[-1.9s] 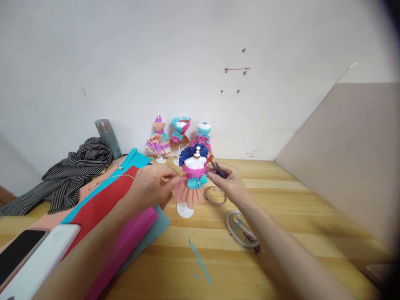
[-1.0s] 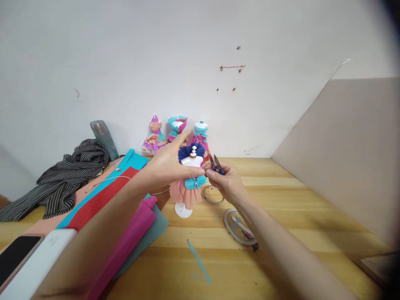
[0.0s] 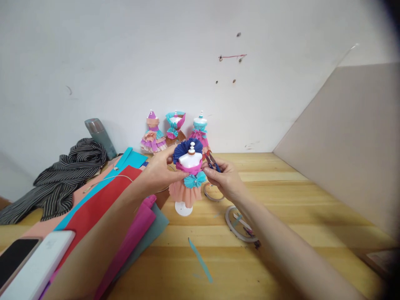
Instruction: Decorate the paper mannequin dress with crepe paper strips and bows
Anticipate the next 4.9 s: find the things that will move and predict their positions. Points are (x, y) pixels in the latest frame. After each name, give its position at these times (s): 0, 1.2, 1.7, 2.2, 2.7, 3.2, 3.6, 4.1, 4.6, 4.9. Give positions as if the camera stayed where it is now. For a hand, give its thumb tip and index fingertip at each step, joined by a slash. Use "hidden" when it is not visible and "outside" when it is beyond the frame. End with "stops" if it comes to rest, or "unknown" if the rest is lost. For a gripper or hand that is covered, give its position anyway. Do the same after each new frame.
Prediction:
blue thread snips: (213, 163) (210, 165) (214, 166) (220, 168) (218, 167) (217, 167) (216, 167) (215, 165) (214, 167) (212, 173)
left hand: (195, 173)/(193, 152) (181, 183)/(179, 183) (173, 185)/(170, 195) (173, 185)/(169, 196) (177, 176)/(178, 177) (185, 183)/(183, 182) (189, 181)/(189, 185) (189, 189)/(193, 188) (182, 179)/(185, 186) (182, 175)/(181, 182)
right hand: (203, 169)/(203, 169) (201, 173)/(201, 172) (204, 174)/(204, 172) (207, 174)/(207, 173) (206, 171)/(206, 172) (205, 172)/(205, 172) (204, 172)/(206, 172) (204, 170)/(207, 172) (203, 173)/(204, 174) (203, 179)/(203, 178)

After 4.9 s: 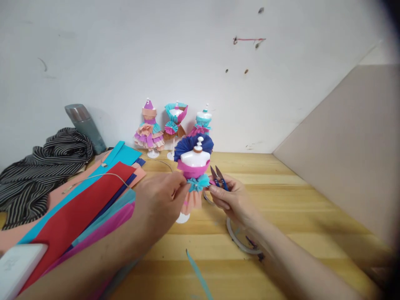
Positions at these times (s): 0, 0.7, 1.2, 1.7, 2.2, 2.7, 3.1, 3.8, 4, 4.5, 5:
mini mannequin with navy collar and peach paper skirt: (193, 173) (193, 181) (193, 182) (193, 180) (194, 180) (194, 179) (193, 178) (196, 180) (197, 180) (196, 179) (195, 178)
blue thread snips: (220, 179) (221, 189) (218, 190) (215, 191) (217, 194) (216, 199) (212, 200) outside outside outside outside
left hand: (184, 182)/(183, 191) (181, 201)/(178, 197) (177, 204)/(179, 208) (187, 212)/(178, 226) (199, 195)/(181, 200) (190, 187)/(177, 207) (190, 187)/(178, 205) (191, 187)/(179, 205) stops
right hand: (209, 187)/(207, 184) (214, 203)/(211, 194) (211, 199)/(210, 203) (206, 201)/(206, 198) (208, 206)/(208, 200) (207, 212)/(207, 203) (202, 212)/(205, 203) outside outside/(184, 275) (195, 215)/(195, 222) (203, 215)/(202, 220)

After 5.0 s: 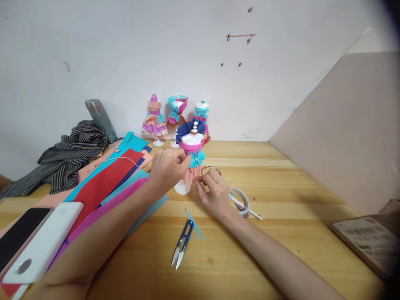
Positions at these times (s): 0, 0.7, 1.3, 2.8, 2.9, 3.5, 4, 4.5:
left hand: (189, 156)/(181, 168) (190, 155)/(179, 166) (189, 155)/(178, 166) (184, 162)/(176, 157) (189, 167)/(179, 152) (191, 158)/(186, 152) (189, 160)/(188, 149) (189, 160)/(186, 148)
right hand: (199, 181)/(197, 185) (196, 181)/(198, 187) (193, 183)/(194, 188) (213, 144)/(208, 136) (213, 135)/(208, 122) (191, 126)/(183, 124) (186, 122)/(183, 119) (198, 162)/(198, 164)

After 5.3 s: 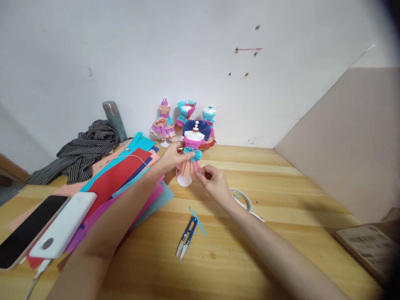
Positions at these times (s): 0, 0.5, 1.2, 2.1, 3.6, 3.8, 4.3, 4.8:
left hand: (195, 154)/(193, 150) (195, 155)/(193, 150) (191, 158)/(190, 139) (178, 162)/(175, 169) (171, 161)/(176, 166) (180, 167)/(178, 165) (178, 167)/(175, 160) (178, 165)/(175, 162)

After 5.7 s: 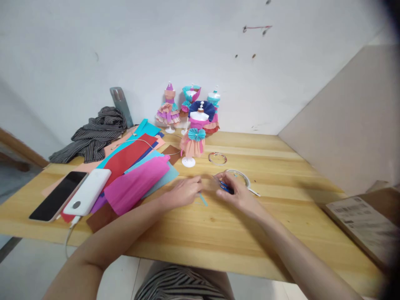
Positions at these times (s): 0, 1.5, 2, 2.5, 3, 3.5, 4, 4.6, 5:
blue thread snips: (225, 187) (168, 183) (209, 211) (222, 151) (236, 145) (248, 139) (237, 146) stops
light blue crepe paper sheet: (164, 178) (147, 176) (160, 202) (184, 168) (200, 149) (190, 149) stops
magenta crepe paper sheet: (136, 183) (149, 147) (128, 165) (125, 161) stops
narrow light blue paper strip: (203, 199) (203, 182) stops
left hand: (200, 196)/(201, 196) (148, 148)/(148, 152) (154, 160)/(156, 162) unknown
right hand: (215, 190)/(216, 183) (174, 182)/(169, 184) (209, 208)/(204, 216) (210, 159)/(212, 162) (226, 151)/(226, 153) (250, 142)/(234, 144) (241, 149)/(229, 151) (239, 146)/(232, 156) (239, 145)/(231, 156)

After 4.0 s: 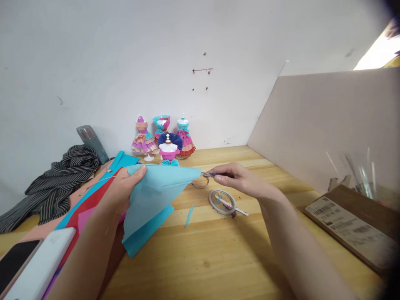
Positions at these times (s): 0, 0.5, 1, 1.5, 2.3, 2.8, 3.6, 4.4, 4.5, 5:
left hand: (149, 166)/(152, 169) (152, 167)/(153, 173) (151, 167)/(154, 175) (152, 168)/(155, 173) (153, 167)/(155, 172) (152, 167)/(154, 169) (153, 167)/(157, 171) (153, 169)/(154, 179) stops
right hand: (212, 179)/(204, 181) (209, 178)/(206, 187) (207, 178)/(206, 187) (208, 178)/(208, 188) (207, 178)/(208, 187) (207, 178)/(209, 188) (207, 177)/(208, 187) (207, 179)/(205, 187) (206, 179)/(205, 187) (203, 177)/(213, 188)

